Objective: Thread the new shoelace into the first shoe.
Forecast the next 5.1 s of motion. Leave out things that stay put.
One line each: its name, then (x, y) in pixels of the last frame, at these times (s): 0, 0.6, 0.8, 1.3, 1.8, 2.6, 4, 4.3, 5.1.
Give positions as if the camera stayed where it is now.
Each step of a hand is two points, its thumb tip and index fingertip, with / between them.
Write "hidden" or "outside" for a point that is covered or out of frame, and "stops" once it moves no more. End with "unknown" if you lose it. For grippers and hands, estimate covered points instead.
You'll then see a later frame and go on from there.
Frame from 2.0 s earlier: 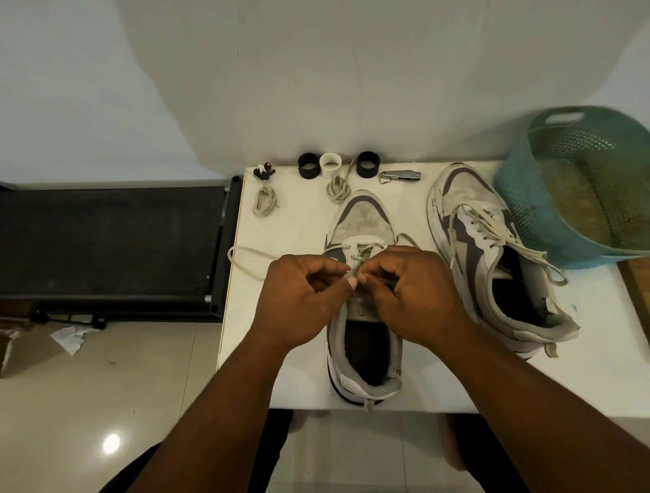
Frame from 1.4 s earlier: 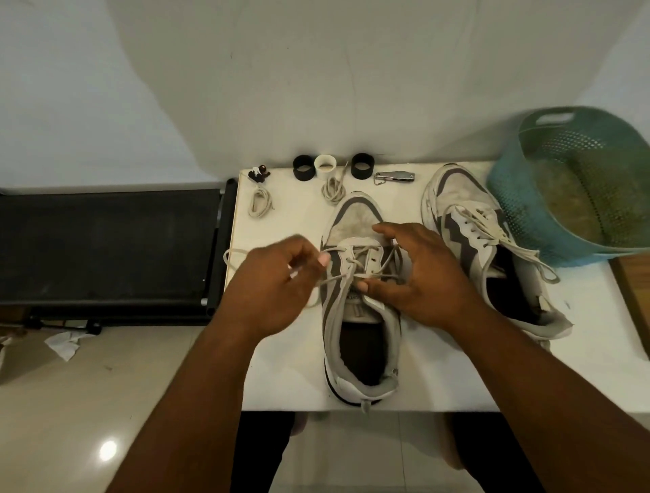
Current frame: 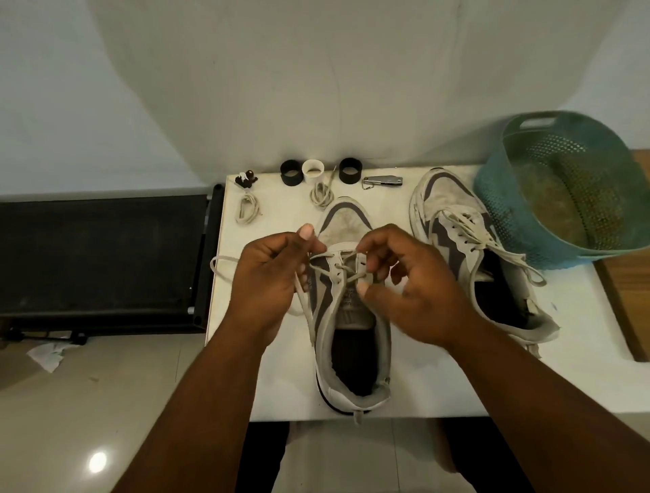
white and grey sneaker: (350, 305) (350, 305) (350, 305) (350, 305) (350, 305) (357, 305) (362, 290) (352, 290) (361, 284)
light grey shoelace: (315, 268) (318, 289) (320, 276) (333, 238) (365, 270) (364, 278) (351, 261) (349, 256) (374, 256)
left hand: (311, 228)/(327, 250) (315, 225)/(328, 248) (292, 223)/(307, 238) (277, 214)/(296, 221) (359, 250)/(360, 226) (351, 274)/(352, 276) (366, 300)/(340, 227) (342, 289)/(321, 217) (368, 266)/(366, 262)
right hand: (358, 283)/(356, 248) (305, 308)/(323, 301) (341, 275)/(342, 283) (361, 243)/(352, 259) (347, 271)/(346, 265) (375, 287)/(376, 290) (401, 245)/(392, 251) (391, 255)/(386, 268) (385, 262)/(376, 261)

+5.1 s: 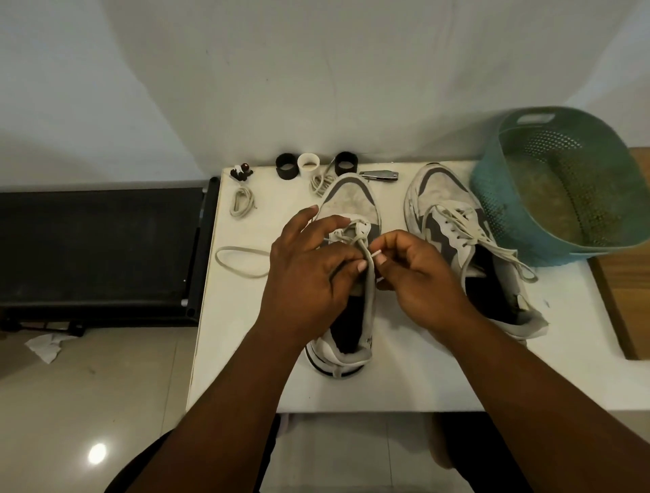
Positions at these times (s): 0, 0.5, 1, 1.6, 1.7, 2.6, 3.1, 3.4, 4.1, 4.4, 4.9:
light grey shoelace: (366, 249) (362, 247) (353, 246) (354, 240) (359, 244) (349, 242) (333, 224) (336, 231) (343, 242) (347, 233) (344, 238)
left hand: (359, 259)/(357, 255) (358, 265)/(355, 246) (335, 259)/(313, 201) (336, 253)/(306, 197) (335, 254)/(310, 199) (289, 217)/(299, 207) (312, 224)/(317, 200) (306, 227)/(298, 197) (352, 245)/(357, 213) (315, 224)/(318, 235) (347, 242)/(346, 212)
right hand: (377, 256)/(367, 254) (376, 244)/(372, 250) (371, 258)/(392, 279) (379, 237)/(399, 263) (402, 217)/(417, 248) (387, 246)/(385, 240) (355, 228)/(342, 250) (354, 236)/(343, 247) (349, 253)/(341, 250) (377, 232)/(369, 222) (357, 241)/(350, 229)

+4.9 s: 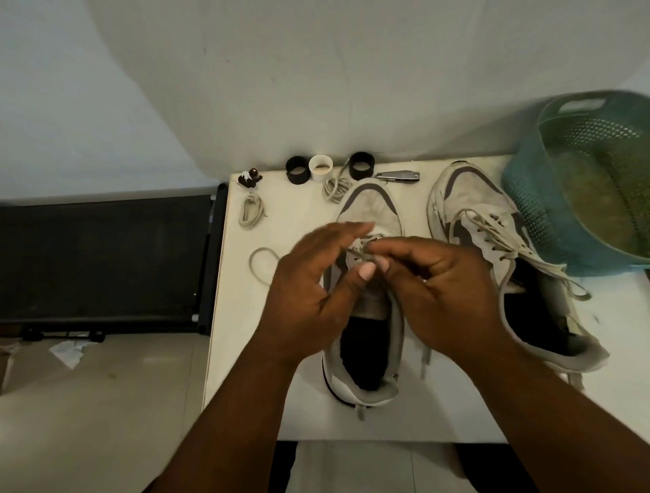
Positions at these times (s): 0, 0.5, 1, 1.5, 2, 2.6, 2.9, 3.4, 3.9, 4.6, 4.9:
white and grey sneaker: (366, 297) (362, 296) (360, 311) (362, 325) stops
light grey shoelace: (363, 255) (353, 257) (356, 267) (359, 278) (358, 281) (368, 277) (374, 267) (373, 282) (366, 283) (375, 276) (377, 270)
left hand: (366, 261)/(365, 226) (344, 254)/(347, 250) (351, 258)/(356, 261) (357, 279)/(362, 279) (355, 283)/(360, 282) (360, 278)/(368, 277) (367, 275)/(354, 242) (368, 289)/(322, 209) (299, 232)/(314, 219) (315, 235)/(313, 222) (322, 236)/(322, 223)
right hand: (378, 259)/(369, 246) (371, 256)/(388, 235) (372, 298)/(371, 275) (364, 288)/(383, 292) (374, 275)/(381, 298) (378, 263)/(374, 285) (391, 252)/(386, 262) (379, 282)/(393, 296) (386, 259)/(393, 284) (479, 198)/(454, 226) (458, 206)/(444, 235)

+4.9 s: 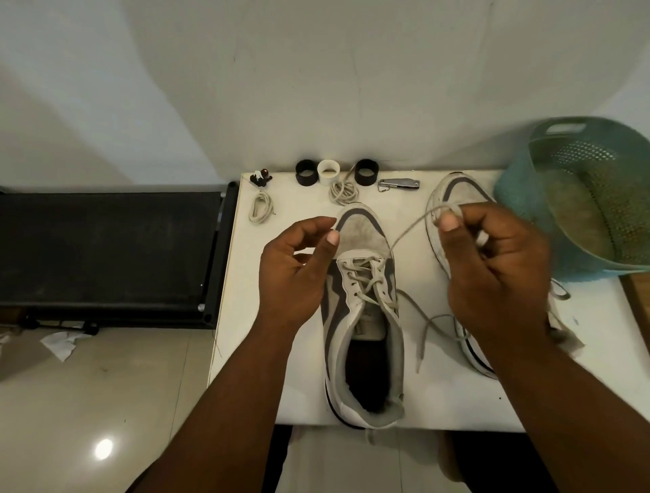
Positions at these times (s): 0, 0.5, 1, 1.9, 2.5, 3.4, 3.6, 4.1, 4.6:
white and grey sneaker: (363, 314) (386, 313) (387, 323) (384, 328) (386, 330) (387, 330) (387, 329) (382, 334) (379, 334)
light grey shoelace: (384, 260) (394, 266) (405, 277) (395, 269) (379, 286) (394, 284) (394, 283) (391, 290) (379, 300)
left hand: (332, 232)/(332, 220) (381, 255)/(384, 244) (370, 322)/(378, 285) (385, 250)/(384, 251) (388, 293)/(366, 299) (400, 293)/(363, 300) (400, 290)/(363, 298) (386, 298)/(374, 305) (359, 292)/(362, 303)
right hand: (457, 205)/(444, 231) (397, 252)/(410, 211) (445, 255)/(434, 249) (400, 257)/(395, 261) (383, 284)/(382, 289) (389, 285)/(391, 292) (397, 286)/(397, 291) (398, 310)/(397, 312) (388, 302)/(392, 308)

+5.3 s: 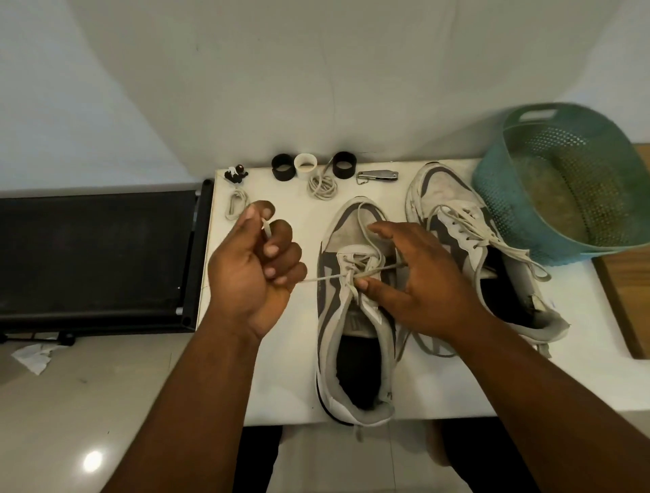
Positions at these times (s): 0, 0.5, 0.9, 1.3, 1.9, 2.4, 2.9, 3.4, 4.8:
light grey shoelace: (347, 274) (337, 267) (346, 279) (341, 264) (348, 257) (348, 220) (325, 253) (344, 255) (362, 283)
left hand: (265, 212)/(275, 222) (259, 202)/(278, 227) (339, 294)/(311, 307) (287, 215)/(297, 235) (345, 241)/(359, 254) (267, 212)/(270, 242) (301, 202)/(322, 189) (308, 224)/(288, 248) (364, 283)/(370, 281)
right hand: (359, 280)/(370, 227) (354, 297)/(383, 198) (357, 304)/(377, 200) (356, 297)/(373, 208) (351, 264)/(338, 253) (399, 217)/(390, 242) (329, 278)/(327, 270) (374, 248)/(355, 244) (377, 285)/(372, 284)

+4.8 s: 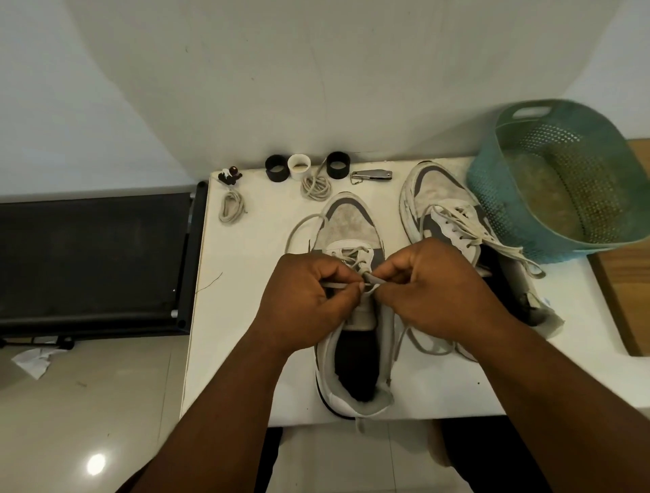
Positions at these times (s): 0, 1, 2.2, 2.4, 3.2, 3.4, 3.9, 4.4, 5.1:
light grey shoelace: (355, 284) (366, 274) (364, 271) (372, 272) (367, 260) (364, 258) (361, 258) (350, 268) (350, 283)
left hand: (358, 283)/(363, 282) (368, 303)/(346, 225) (342, 280)/(303, 206) (342, 282)/(307, 207) (376, 268)/(376, 257) (369, 271)/(369, 264) (339, 255)/(336, 252) (339, 287)/(339, 285) (323, 287)/(327, 283)
right hand: (370, 286)/(365, 284) (399, 228)/(388, 242) (380, 251)/(387, 248) (393, 244)/(407, 271) (360, 254)/(353, 259) (364, 249)/(339, 221) (357, 259)/(353, 265) (361, 256)/(345, 249) (343, 283)/(340, 270)

